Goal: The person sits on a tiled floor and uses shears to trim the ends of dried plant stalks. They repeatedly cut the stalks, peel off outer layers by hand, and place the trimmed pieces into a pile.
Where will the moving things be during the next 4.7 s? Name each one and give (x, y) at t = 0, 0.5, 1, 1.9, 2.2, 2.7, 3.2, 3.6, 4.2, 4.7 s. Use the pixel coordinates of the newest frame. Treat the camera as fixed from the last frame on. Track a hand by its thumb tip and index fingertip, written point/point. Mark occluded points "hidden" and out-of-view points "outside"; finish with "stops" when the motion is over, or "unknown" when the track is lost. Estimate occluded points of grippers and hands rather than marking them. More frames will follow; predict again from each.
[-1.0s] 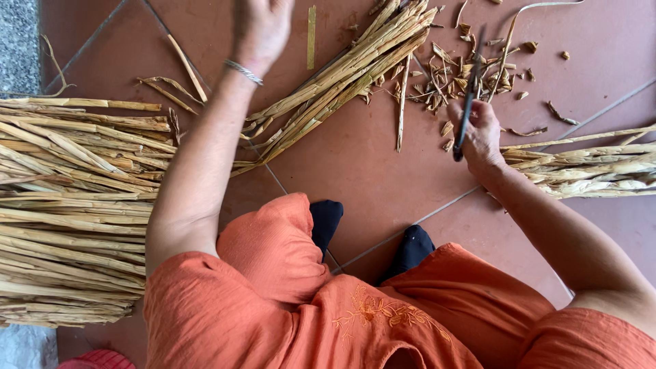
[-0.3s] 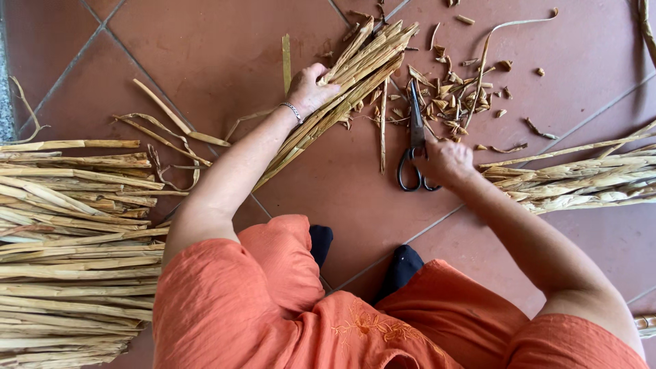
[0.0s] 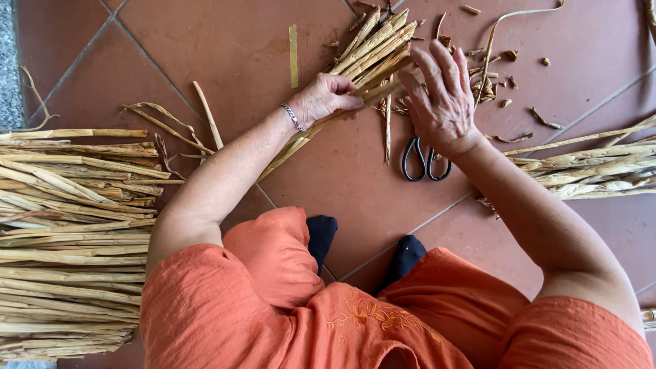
dried tan plant stalk: (371, 95) (370, 92) (369, 104) (366, 130) (420, 84) outside (567, 157) hidden hidden hidden
dried tan plant stalk: hidden hidden hidden hidden hidden hidden hidden hidden (332, 74) (366, 91)
left hand: (360, 100)/(363, 96) (338, 112)/(334, 93) (340, 99)/(337, 106) (368, 115)/(373, 100) (329, 85)/(327, 57) (333, 91)/(330, 74) (340, 100)/(338, 83) (329, 96)/(328, 82) (322, 78)/(321, 79) (338, 86)/(341, 73)
right hand: (411, 101)/(407, 77) (416, 87)/(416, 75) (409, 104)/(406, 105) (381, 119)/(366, 90) (487, 82)/(489, 73) outside (545, 154)/(541, 163) (556, 151)/(547, 163) (529, 136)/(535, 141) (440, 102)/(441, 90)

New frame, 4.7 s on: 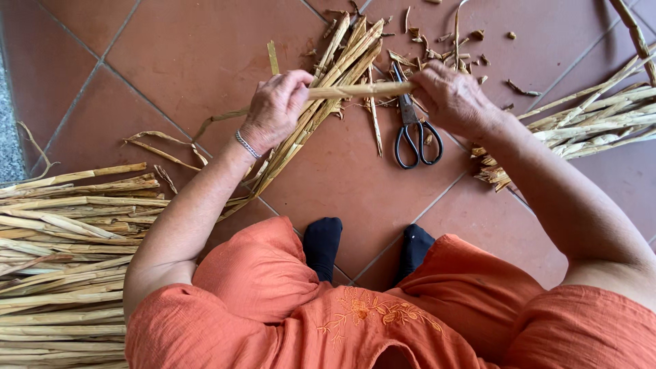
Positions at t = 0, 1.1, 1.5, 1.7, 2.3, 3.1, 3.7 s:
dried tan plant stalk: (338, 92) (345, 89) (362, 107) (354, 87) (362, 108) (374, 108) (359, 109)
left hand: (310, 92)/(310, 79) (333, 89)/(324, 77) (345, 108)/(345, 120) (337, 94)/(336, 93) (348, 111)/(344, 117) (375, 125)/(377, 87) (360, 105)/(357, 100)
right hand: (413, 92)/(412, 80) (394, 108)/(388, 94) (401, 98)/(398, 90) (390, 106)/(388, 90) (389, 108)/(393, 101) (389, 106)/(387, 101) (375, 115)/(378, 115)

